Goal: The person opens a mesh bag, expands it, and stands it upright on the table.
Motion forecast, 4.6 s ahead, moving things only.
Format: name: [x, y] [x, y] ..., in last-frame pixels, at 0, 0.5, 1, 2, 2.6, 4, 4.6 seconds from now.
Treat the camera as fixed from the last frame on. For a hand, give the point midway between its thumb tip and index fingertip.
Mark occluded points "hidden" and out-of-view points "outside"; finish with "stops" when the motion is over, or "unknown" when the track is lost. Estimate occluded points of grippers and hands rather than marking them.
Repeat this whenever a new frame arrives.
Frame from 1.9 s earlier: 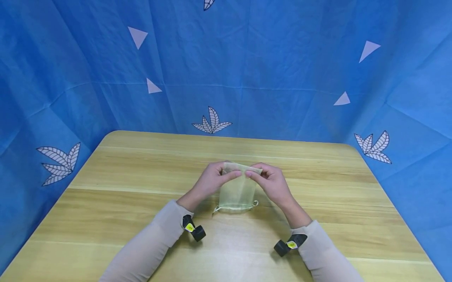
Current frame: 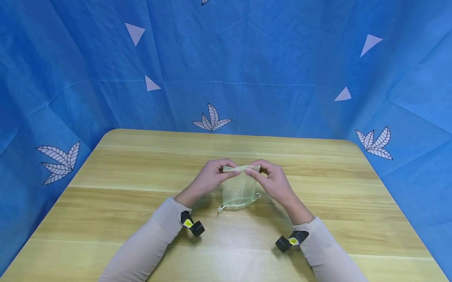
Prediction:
light green mesh drawstring bag: [239, 187] [239, 187] [238, 186] [234, 179] [231, 186] [244, 184] [243, 183]
left hand: [242, 172] [242, 170] [239, 169] [235, 162] [240, 167] [240, 166] [243, 170]

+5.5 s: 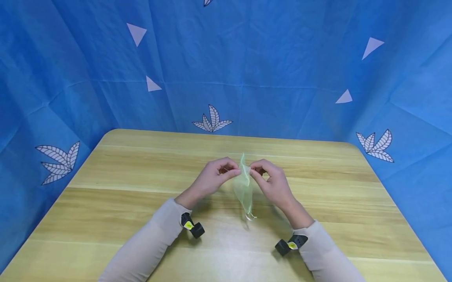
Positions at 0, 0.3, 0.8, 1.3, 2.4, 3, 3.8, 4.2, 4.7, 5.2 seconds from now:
light green mesh drawstring bag: [244, 186] [244, 185] [241, 188] [250, 184] [250, 187] [245, 185] [242, 184] [240, 187] [245, 188] [235, 189]

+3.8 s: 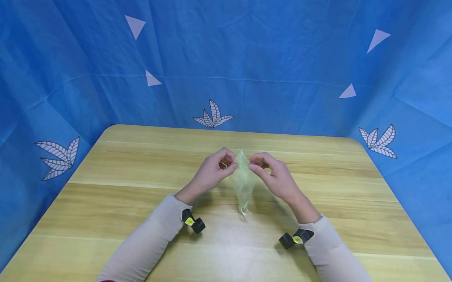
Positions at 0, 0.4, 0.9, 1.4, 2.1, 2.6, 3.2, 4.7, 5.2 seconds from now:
light green mesh drawstring bag: [243, 181] [242, 184] [246, 185] [237, 186] [240, 188] [242, 188] [239, 188] [239, 193] [236, 190]
left hand: [237, 164] [243, 169] [244, 169] [244, 166] [242, 169] stops
right hand: [251, 163] [248, 169] [255, 167] [246, 171] [247, 173] [247, 169] [254, 172] [253, 174] [248, 169]

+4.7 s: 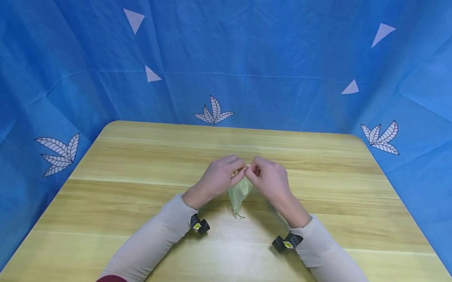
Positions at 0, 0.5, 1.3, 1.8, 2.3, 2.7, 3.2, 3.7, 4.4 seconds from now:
light green mesh drawstring bag: [240, 190] [236, 187] [238, 177] [245, 176] [246, 164] [247, 164] [246, 162] [246, 155] [244, 162]
left hand: [246, 170] [244, 167] [241, 164] [240, 164] [239, 166] [240, 165] [240, 164] [243, 157] [241, 160]
right hand: [254, 171] [249, 166] [246, 167] [254, 166] [256, 160] [251, 161] [252, 164] [258, 161] [254, 157]

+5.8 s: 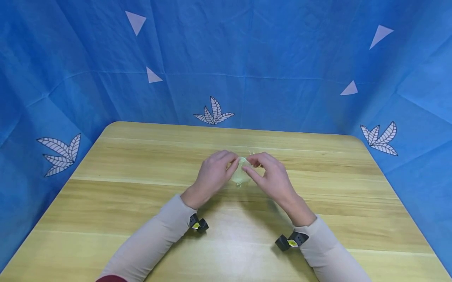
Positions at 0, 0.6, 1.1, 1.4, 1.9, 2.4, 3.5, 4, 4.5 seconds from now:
light green mesh drawstring bag: [241, 171] [246, 176] [247, 176] [246, 177] [246, 176] [241, 171] [244, 168] [248, 165] [248, 156]
left hand: [241, 161] [246, 167] [245, 167] [245, 166] [245, 172] [243, 166] [246, 168] [244, 164] [238, 162]
right hand: [247, 164] [256, 168] [256, 164] [250, 165] [256, 171] [250, 165] [252, 166] [260, 164] [263, 163]

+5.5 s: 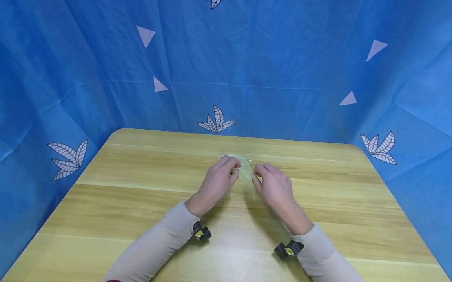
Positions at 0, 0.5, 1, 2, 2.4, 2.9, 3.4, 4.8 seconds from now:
light green mesh drawstring bag: [243, 166] [247, 162] [248, 170] [245, 166] [244, 171] [245, 173] [249, 165] [246, 180]
left hand: [239, 168] [239, 170] [246, 173] [243, 171] stops
right hand: [257, 175] [266, 173] [259, 172] [253, 177] [254, 176] [249, 169] [257, 167] [253, 172]

